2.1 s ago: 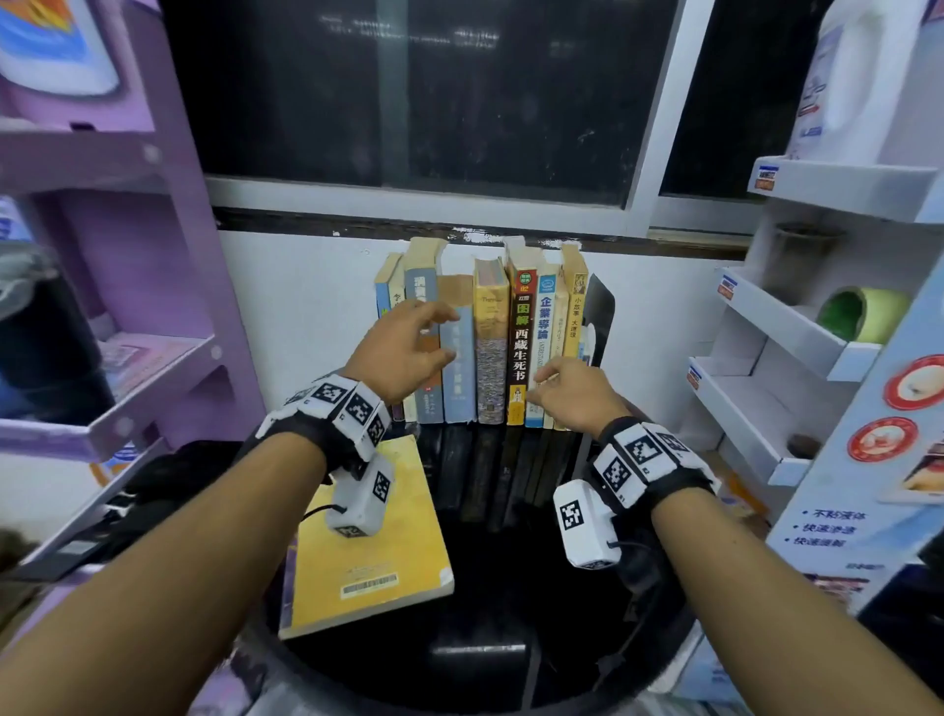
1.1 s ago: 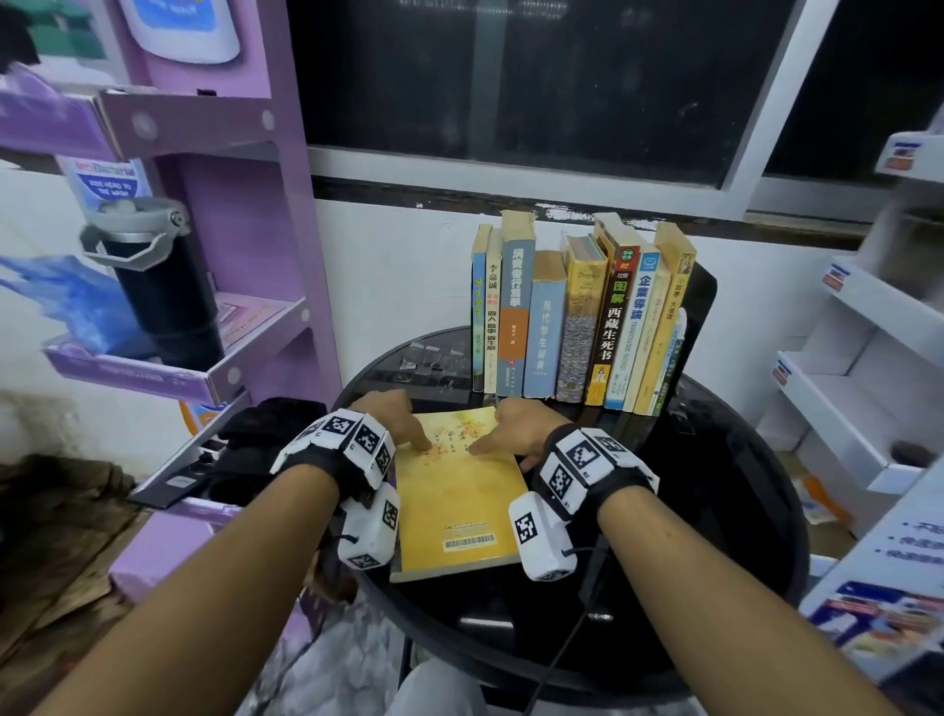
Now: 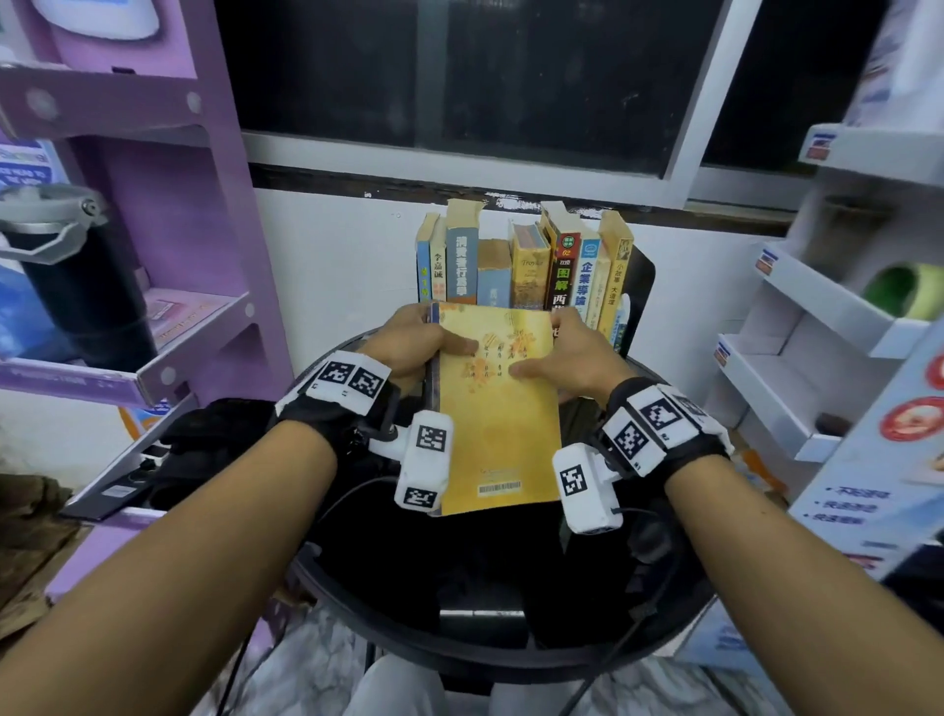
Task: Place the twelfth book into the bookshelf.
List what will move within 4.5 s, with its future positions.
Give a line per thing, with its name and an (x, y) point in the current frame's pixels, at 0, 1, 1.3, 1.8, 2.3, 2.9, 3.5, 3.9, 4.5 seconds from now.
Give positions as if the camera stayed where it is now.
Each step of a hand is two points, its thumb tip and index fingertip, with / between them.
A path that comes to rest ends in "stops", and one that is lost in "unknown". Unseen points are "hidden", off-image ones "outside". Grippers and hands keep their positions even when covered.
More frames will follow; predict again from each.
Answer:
yellow book with dark blue spine: (496, 406) (558, 390) (570, 394) (624, 400) (694, 384) (734, 341) (728, 290) (710, 225) (688, 234)
left hand: (473, 353)/(475, 323) (528, 302)/(558, 306) (559, 310)/(567, 299) (601, 308)/(597, 290) (615, 279)/(615, 243) (651, 306)/(642, 222) (635, 317)/(613, 237) (639, 309)/(610, 236) (632, 316)/(615, 233)
right hand: (509, 369)/(542, 330) (558, 349)/(586, 302) (540, 412)/(563, 308) (605, 367)/(607, 312) (690, 354)/(691, 295) (734, 315)/(741, 261) (732, 272)/(744, 216) (711, 210)/(736, 155) (685, 234)/(722, 180)

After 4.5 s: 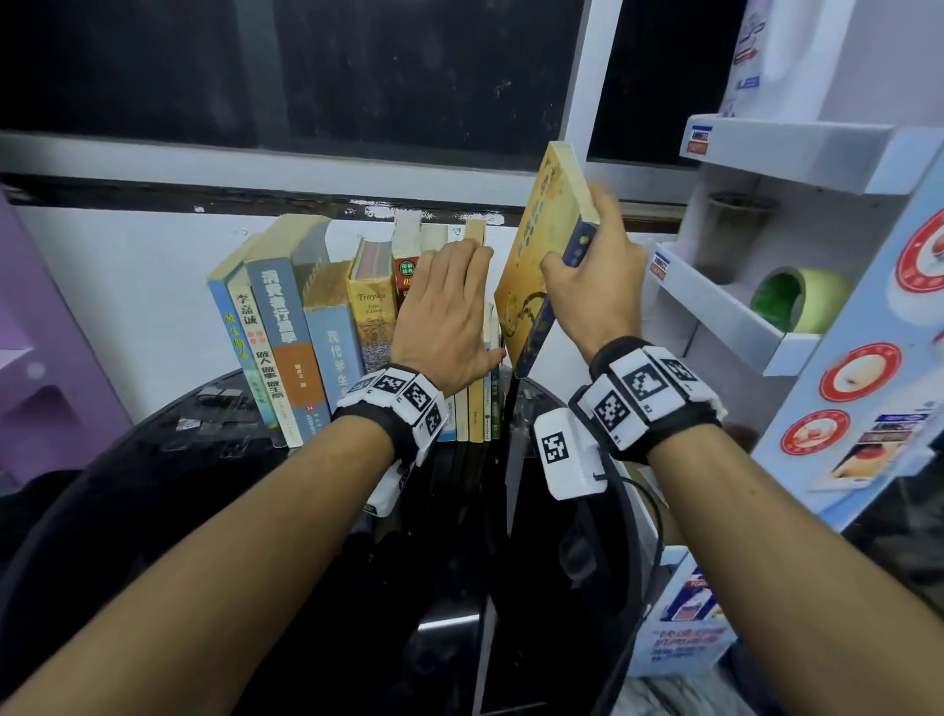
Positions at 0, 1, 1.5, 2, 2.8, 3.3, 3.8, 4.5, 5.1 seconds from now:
yellow book with dark blue spine: (543, 258) (523, 322) (513, 331) (507, 339) (505, 344) (509, 338) (512, 337) (523, 344) (509, 342)
row of upright books: (369, 337) (365, 337) (366, 335) (364, 337) (364, 335) (367, 334) (370, 340) (388, 340) (379, 340)
left hand: (508, 350)/(476, 252) (499, 355)/(477, 234) (498, 360)/(477, 245) (490, 360)/(481, 250) (494, 340)/(488, 239) (473, 317)/(465, 229) (284, 293)/(207, 236) (322, 325)/(272, 300) (304, 324)/(263, 300)
right hand: (550, 252)/(585, 185) (525, 320)/(541, 262) (506, 375)/(519, 265) (501, 365)/(499, 268) (495, 362)/(496, 272) (488, 358)/(524, 250) (474, 334)/(515, 294) (480, 338)/(523, 301) (469, 345)/(508, 309)

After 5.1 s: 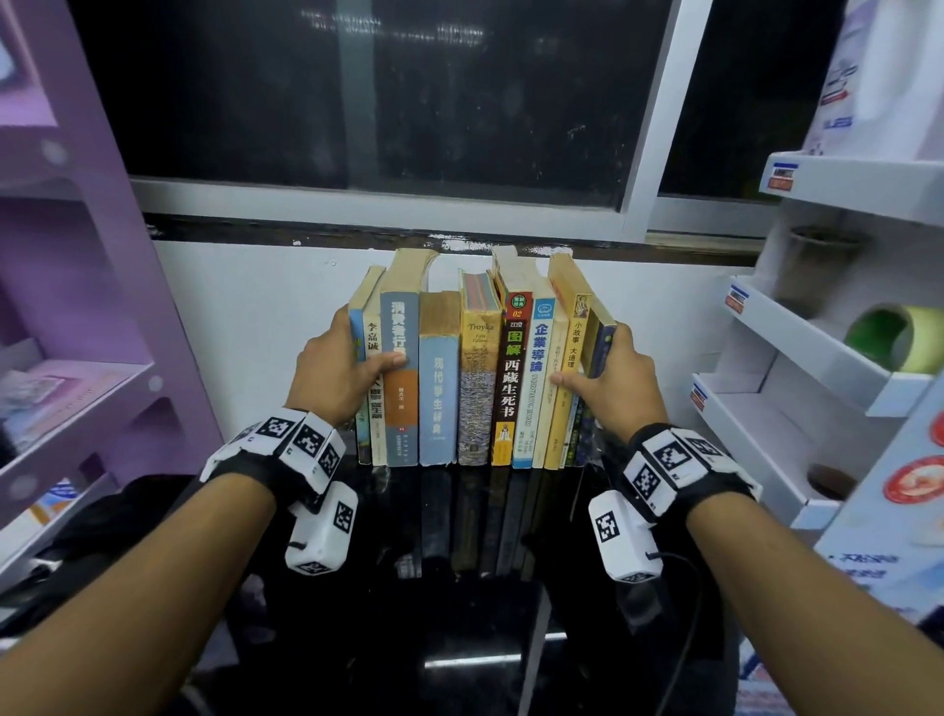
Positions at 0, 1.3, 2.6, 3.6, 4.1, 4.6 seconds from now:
left hand: (403, 350)/(365, 327) (380, 306)/(378, 248) (386, 335)/(382, 266) (427, 352)/(439, 270) (423, 351)/(431, 273) (453, 315)/(458, 262)
right hand: (553, 374)/(591, 340) (378, 459)/(351, 396) (377, 447)/(338, 400) (438, 448)/(407, 392) (436, 445)/(406, 389) (466, 445)/(438, 386)

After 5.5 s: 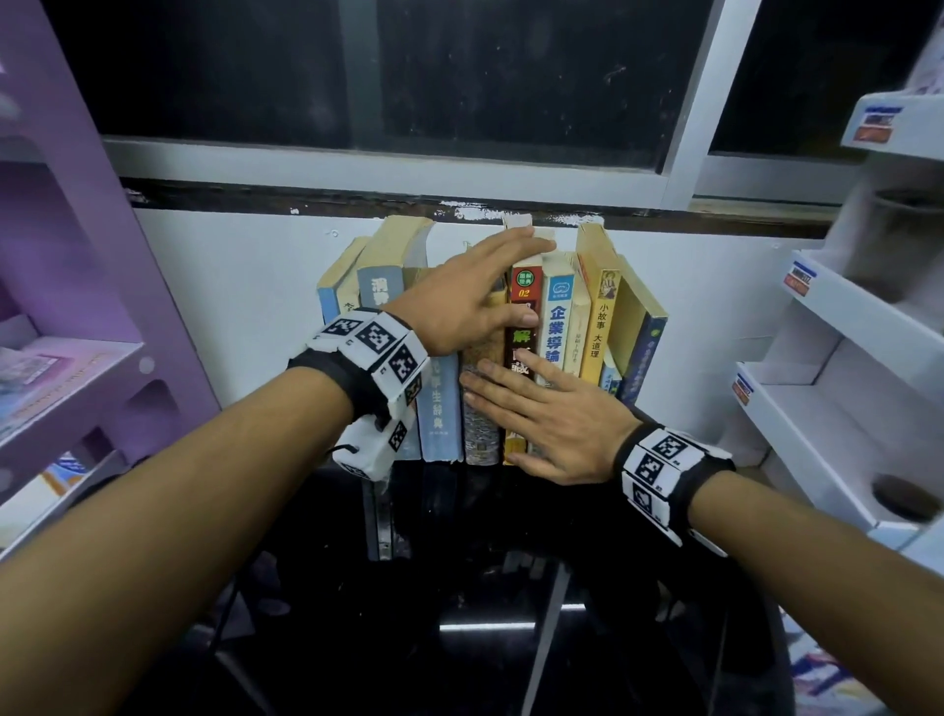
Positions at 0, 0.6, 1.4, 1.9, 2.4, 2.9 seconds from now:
left hand: (533, 310)/(545, 243) (560, 295)/(564, 234) (622, 317)/(642, 233) (617, 317)/(641, 235) (611, 322)/(633, 241) (611, 311)/(631, 237)
right hand: (505, 450)/(472, 386) (538, 454)/(505, 394) (546, 455)/(517, 387) (550, 453)/(521, 386) (550, 458)/(519, 389) (553, 465)/(520, 394)

